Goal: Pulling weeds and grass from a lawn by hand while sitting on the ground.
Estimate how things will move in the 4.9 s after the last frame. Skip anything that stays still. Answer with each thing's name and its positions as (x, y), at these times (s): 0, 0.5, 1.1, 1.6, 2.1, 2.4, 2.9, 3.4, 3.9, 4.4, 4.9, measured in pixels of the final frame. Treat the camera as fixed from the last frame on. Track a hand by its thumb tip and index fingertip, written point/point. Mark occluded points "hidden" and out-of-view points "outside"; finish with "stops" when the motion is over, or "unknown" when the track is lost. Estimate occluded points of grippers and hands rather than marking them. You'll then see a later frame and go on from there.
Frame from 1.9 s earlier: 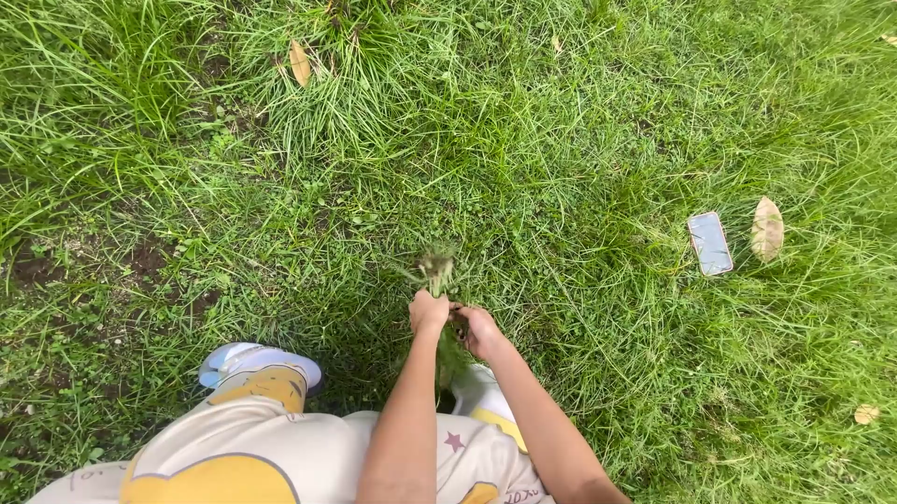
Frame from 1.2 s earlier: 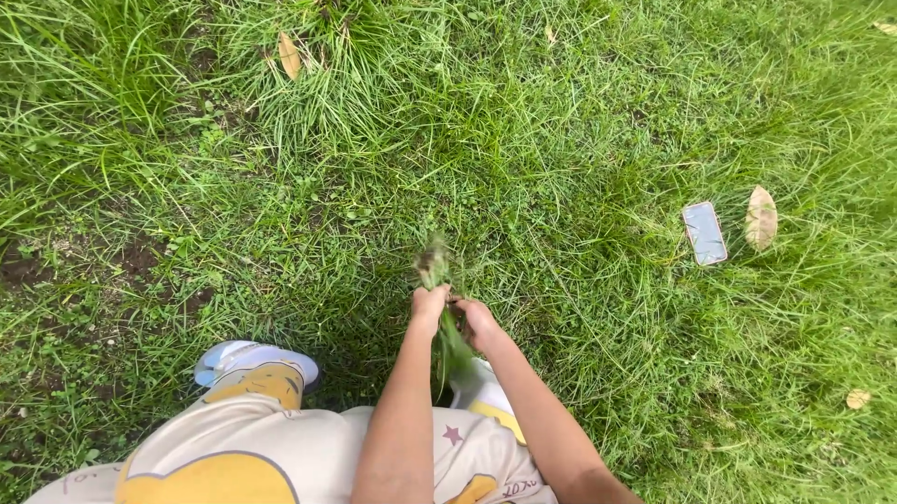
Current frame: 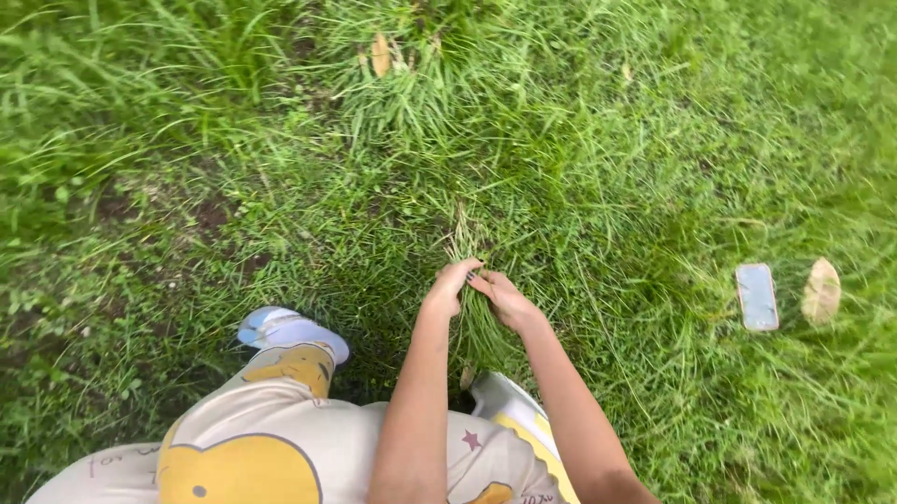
bunch of pulled grass: (469, 284) (436, 159) (381, 117) hidden hidden hidden hidden hidden hidden hidden hidden
left hand: (487, 264)/(457, 271) (358, 233)/(354, 228) (274, 221)/(262, 197) outside outside outside outside outside outside outside outside
right hand: (473, 274)/(474, 278) (414, 159)/(447, 143) (309, 209)/(292, 189) outside outside outside outside outside outside outside outside

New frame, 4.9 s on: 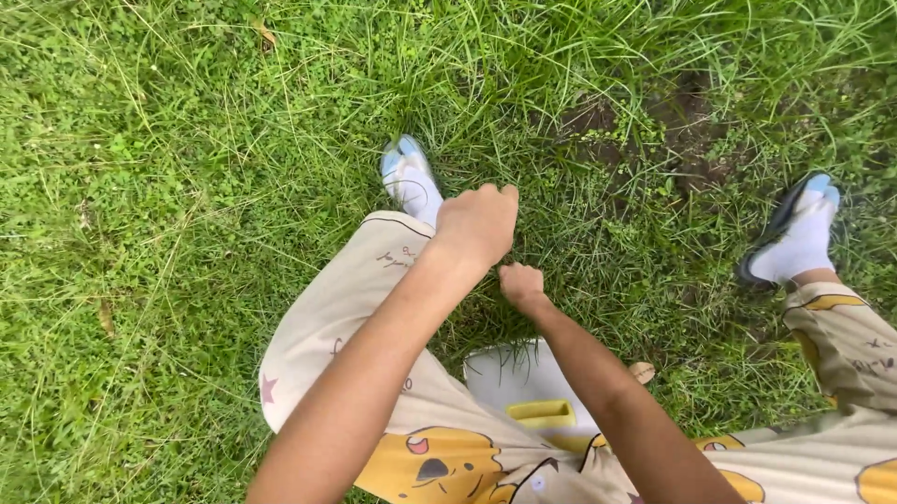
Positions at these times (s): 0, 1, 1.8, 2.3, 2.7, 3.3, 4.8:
bunch of pulled grass: hidden hidden (604, 228) (547, 240) (537, 237) (522, 246) (453, 165)
left hand: (497, 217)/(504, 201) (532, 224)/(543, 205) (641, 241)/(615, 201) (556, 215)/(571, 218) (549, 213)/(562, 217) (534, 212)/(547, 216) (446, 144)/(444, 145)
right hand: (504, 284)/(507, 285) (512, 301)/(511, 306) (598, 249)/(589, 227) (543, 304)/(532, 302) (514, 290)/(516, 289) (526, 264)/(526, 267) (446, 149)/(446, 120)

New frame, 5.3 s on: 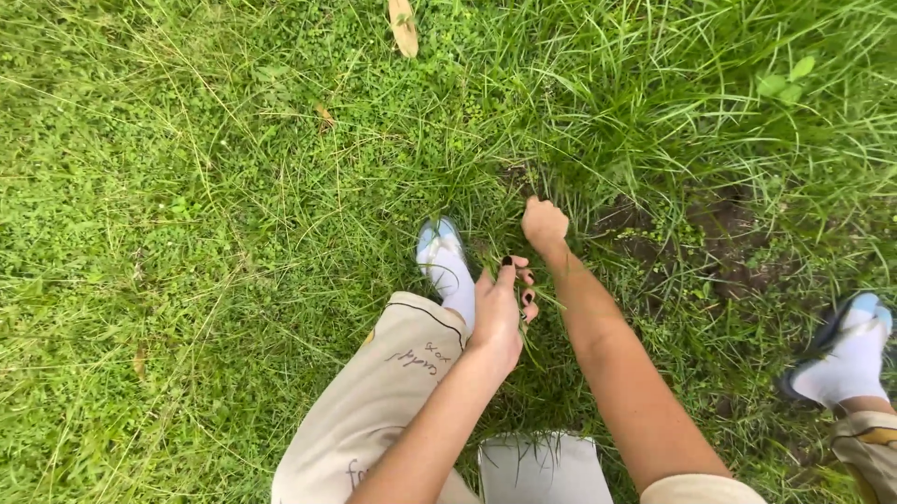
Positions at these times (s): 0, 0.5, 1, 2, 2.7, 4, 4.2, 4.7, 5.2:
bunch of pulled grass: (513, 287) (535, 301) (538, 291) (582, 326) (582, 338) (552, 334) (520, 316) (502, 303) (546, 325)
left hand: (509, 267)/(523, 264) (529, 278)/(543, 279) (541, 275)/(554, 272) (584, 308)/(597, 308) (591, 327)/(589, 327) (544, 327)/(551, 330) (510, 317)/(519, 319) (500, 300)/(514, 311) (556, 309)/(521, 308)
right hand: (533, 211)/(534, 209) (589, 225)/(584, 218) (574, 184)/(578, 183) (660, 308)/(644, 296) (658, 330)/(643, 328) (543, 276)/(533, 264) (497, 245)/(483, 228) (494, 233)/(492, 233) (585, 264)/(577, 271)

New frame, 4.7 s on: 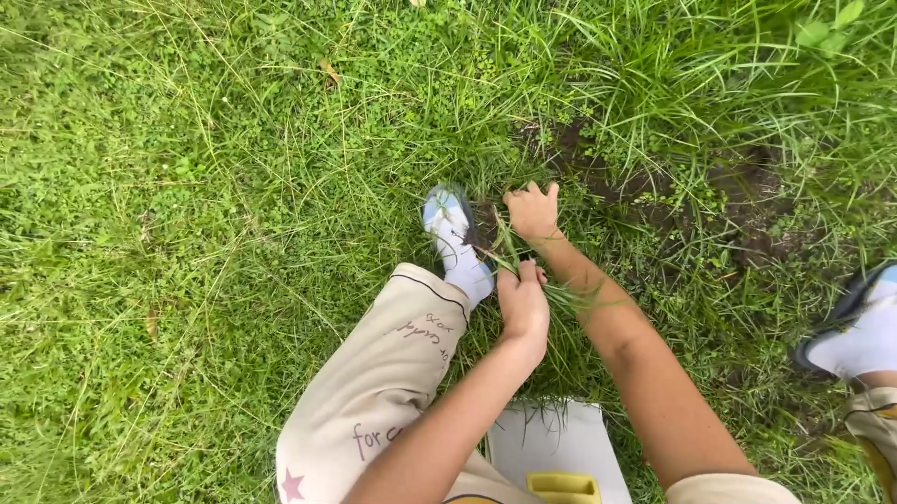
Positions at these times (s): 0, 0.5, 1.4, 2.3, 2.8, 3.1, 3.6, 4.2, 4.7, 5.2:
bunch of pulled grass: (523, 269) (569, 291) (582, 254) (589, 263) (590, 281) (585, 273) (574, 258) (579, 268) (629, 295) (603, 280)
left hand: (521, 265)/(535, 277) (582, 274)/(543, 274) (589, 237)/(588, 244) (596, 248)/(601, 253) (594, 265)/(605, 271) (590, 260)/(598, 266) (575, 249)/(586, 256) (588, 246)/(585, 249) (683, 263)/(627, 262) (623, 257)/(566, 274)
right hand: (511, 200)/(509, 200) (609, 230)/(600, 239) (605, 154)/(591, 134) (634, 170)/(631, 169) (817, 190)/(816, 176) (604, 184)/(597, 176) (614, 160)/(614, 158) (604, 234)/(594, 224) (640, 301)/(622, 269) (614, 207)/(600, 189)

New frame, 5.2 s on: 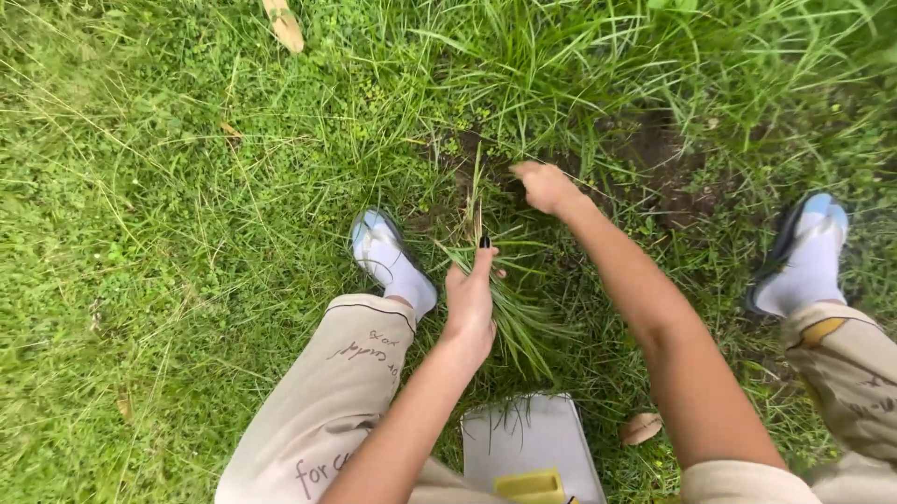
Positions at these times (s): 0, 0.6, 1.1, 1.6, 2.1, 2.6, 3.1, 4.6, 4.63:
bunch of pulled grass: (486, 269) (483, 266) (483, 268) (485, 262) (507, 272) (515, 281) (499, 264) (604, 295) (608, 298)
left hand: (490, 244)/(459, 269) (487, 240)/(460, 271) (478, 254)/(490, 264) (480, 250)/(491, 261) (527, 248)/(509, 243) (547, 275)/(522, 251) (500, 250)/(514, 251) (623, 282)/(601, 271) (625, 283)/(602, 271)
right hand: (529, 189)/(514, 175) (563, 149)/(564, 159) (561, 155)/(557, 157) (559, 164)/(555, 160) (563, 241)/(553, 252) (535, 298)/(524, 290) (561, 167)/(547, 155) (645, 289)/(632, 269) (642, 293)/(628, 278)

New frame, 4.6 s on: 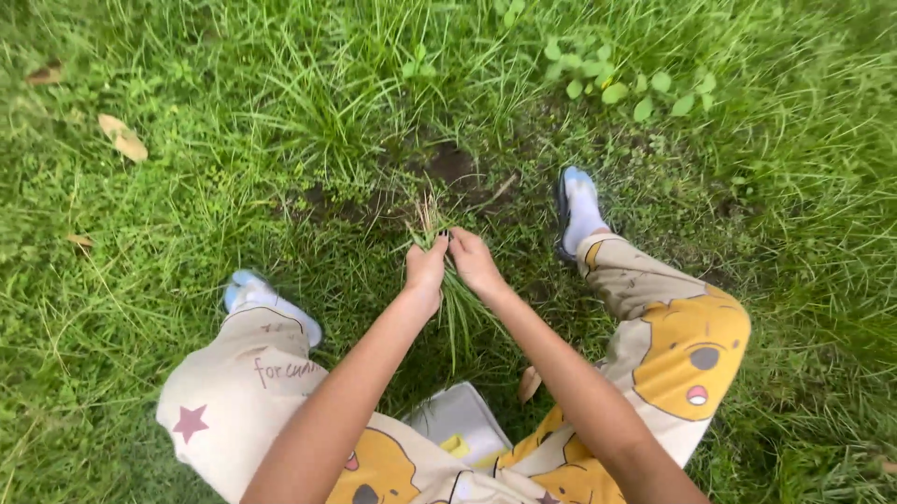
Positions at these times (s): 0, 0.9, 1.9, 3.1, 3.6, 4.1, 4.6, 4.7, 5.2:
bunch of pulled grass: (436, 258) (331, 243) (335, 256) (741, 453) (618, 465) (607, 461) (629, 464) (626, 465) (616, 465)
weed with soil clump on its roots: hidden hidden (406, 174) outside outside (610, 490) outside outside (666, 482)
left hand: (439, 239)/(430, 244) (335, 231)/(339, 228) (338, 244)/(350, 246) (769, 450)/(754, 452) (641, 466)/(612, 445) (632, 465)/(611, 441) (654, 465)/(629, 440) (652, 463)/(625, 437) (634, 461)/(619, 441)
right hand: (452, 241)/(443, 237) (395, 197)/(388, 191) (420, 194)/(420, 205) (817, 493)/(811, 501) outside outside outside outside (676, 482)/(658, 481)

